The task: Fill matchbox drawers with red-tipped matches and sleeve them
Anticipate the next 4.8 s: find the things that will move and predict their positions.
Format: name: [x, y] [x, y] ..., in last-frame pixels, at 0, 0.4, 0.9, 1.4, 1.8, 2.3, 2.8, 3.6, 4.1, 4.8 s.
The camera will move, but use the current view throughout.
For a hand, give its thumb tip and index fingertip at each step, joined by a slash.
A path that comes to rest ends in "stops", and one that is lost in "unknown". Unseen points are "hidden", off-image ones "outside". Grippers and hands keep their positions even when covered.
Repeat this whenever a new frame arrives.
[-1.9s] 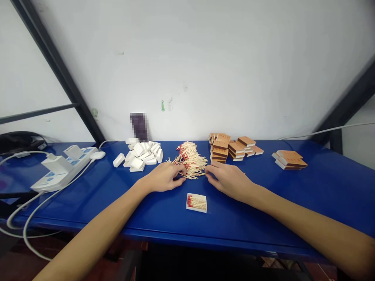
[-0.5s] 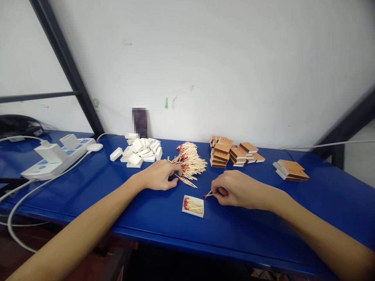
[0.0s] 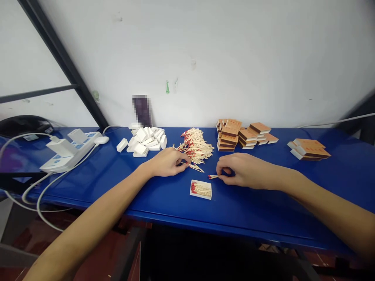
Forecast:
small bunch of red-tipped matches: [214, 176] [200, 174] [196, 172] [202, 171] stops
left hand: [187, 165]/[190, 167] [191, 164]/[190, 166] [182, 163]/[188, 165] [182, 164]/[187, 165] [182, 165]/[185, 165] [181, 164]/[183, 167] [194, 165]/[197, 166] [183, 159]/[187, 160] [185, 161]/[188, 161] [194, 173]/[192, 171]
right hand: [223, 176]/[224, 179] [207, 173]/[207, 178] [202, 172]/[202, 176] [209, 171]/[209, 174] [207, 171]/[207, 175] [205, 170]/[205, 171] [209, 168]/[207, 169] [206, 171]/[204, 174] stops

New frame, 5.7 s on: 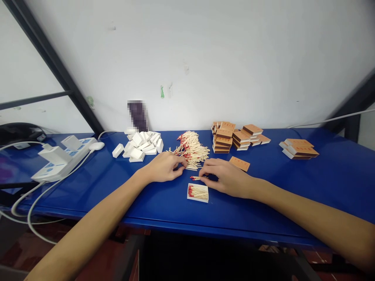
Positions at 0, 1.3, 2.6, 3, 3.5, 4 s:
left hand: [181, 168]/[185, 170] [183, 170]/[186, 169] [179, 170]/[184, 170] [182, 173]/[187, 174] [187, 173]/[189, 171] [195, 177]/[194, 175]
right hand: [201, 178]/[201, 180] [200, 179]/[198, 179] [203, 176]/[197, 171] [201, 178]/[196, 172] [201, 178]/[199, 177] [200, 174]/[202, 175]

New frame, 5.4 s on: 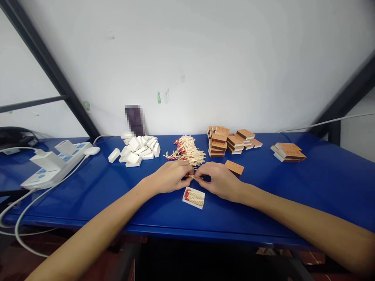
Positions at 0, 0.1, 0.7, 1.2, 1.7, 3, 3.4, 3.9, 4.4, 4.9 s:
white matchbox drawer: [194, 197] [194, 197] [194, 197] [194, 197] [194, 197] [191, 194] [192, 195] [195, 189] stops
small bunch of red-tipped matches: [193, 177] [193, 177] [195, 175] [192, 193] [194, 194] hidden hidden hidden hidden hidden
single red-tipped match: hidden hidden hidden hidden hidden hidden [179, 206] [188, 226] hidden hidden
left hand: [190, 178]/[190, 178] [190, 178]/[190, 178] [186, 176]/[194, 175] [182, 175]/[184, 177] [190, 169]/[179, 169] [184, 183]/[189, 180] [189, 178]/[192, 180] [187, 183]/[193, 181] [191, 197]/[193, 184] [192, 188]/[195, 178]
right hand: [198, 178]/[197, 181] [198, 178]/[197, 180] [203, 176]/[202, 181] [199, 194]/[201, 203] [199, 196]/[198, 203] [189, 205]/[192, 202] [189, 204]/[186, 200] [190, 220]/[189, 222] [200, 183]/[198, 186] [200, 187]/[196, 189]

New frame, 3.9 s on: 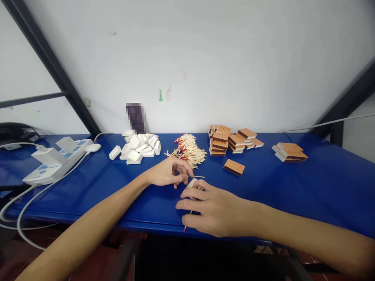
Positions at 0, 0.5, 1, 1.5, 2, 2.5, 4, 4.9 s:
left hand: [187, 181]/[193, 179] [191, 195]/[193, 182] [191, 186]/[195, 176] [193, 200]/[193, 184] [190, 194]/[189, 181] [179, 166]/[181, 166] [182, 168]/[187, 170] [182, 169]/[184, 171]
right hand: [190, 218]/[188, 220] [200, 181]/[198, 185] [200, 185]/[196, 187] [199, 185]/[202, 187] [201, 174]/[201, 176] [201, 174]/[203, 179] [198, 174]/[198, 176] [198, 175]/[199, 179]

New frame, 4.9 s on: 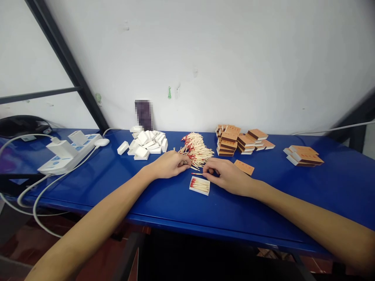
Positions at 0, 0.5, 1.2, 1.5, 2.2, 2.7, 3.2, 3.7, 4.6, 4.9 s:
left hand: [189, 167]/[190, 169] [195, 171]/[194, 173] [181, 167]/[182, 168] [184, 166]/[184, 169] [195, 168]/[195, 171] [188, 170]/[191, 171] [190, 160]/[186, 162] [186, 162]/[177, 165] [195, 177]/[191, 178] [187, 170]/[189, 170]

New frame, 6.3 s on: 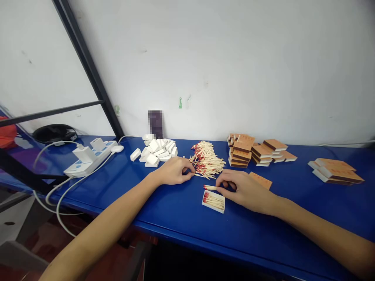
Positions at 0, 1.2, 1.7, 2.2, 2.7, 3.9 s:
right hand: [217, 188]/[218, 191] [216, 182]/[213, 185] [216, 184]/[208, 184] [215, 185]/[205, 179] stops

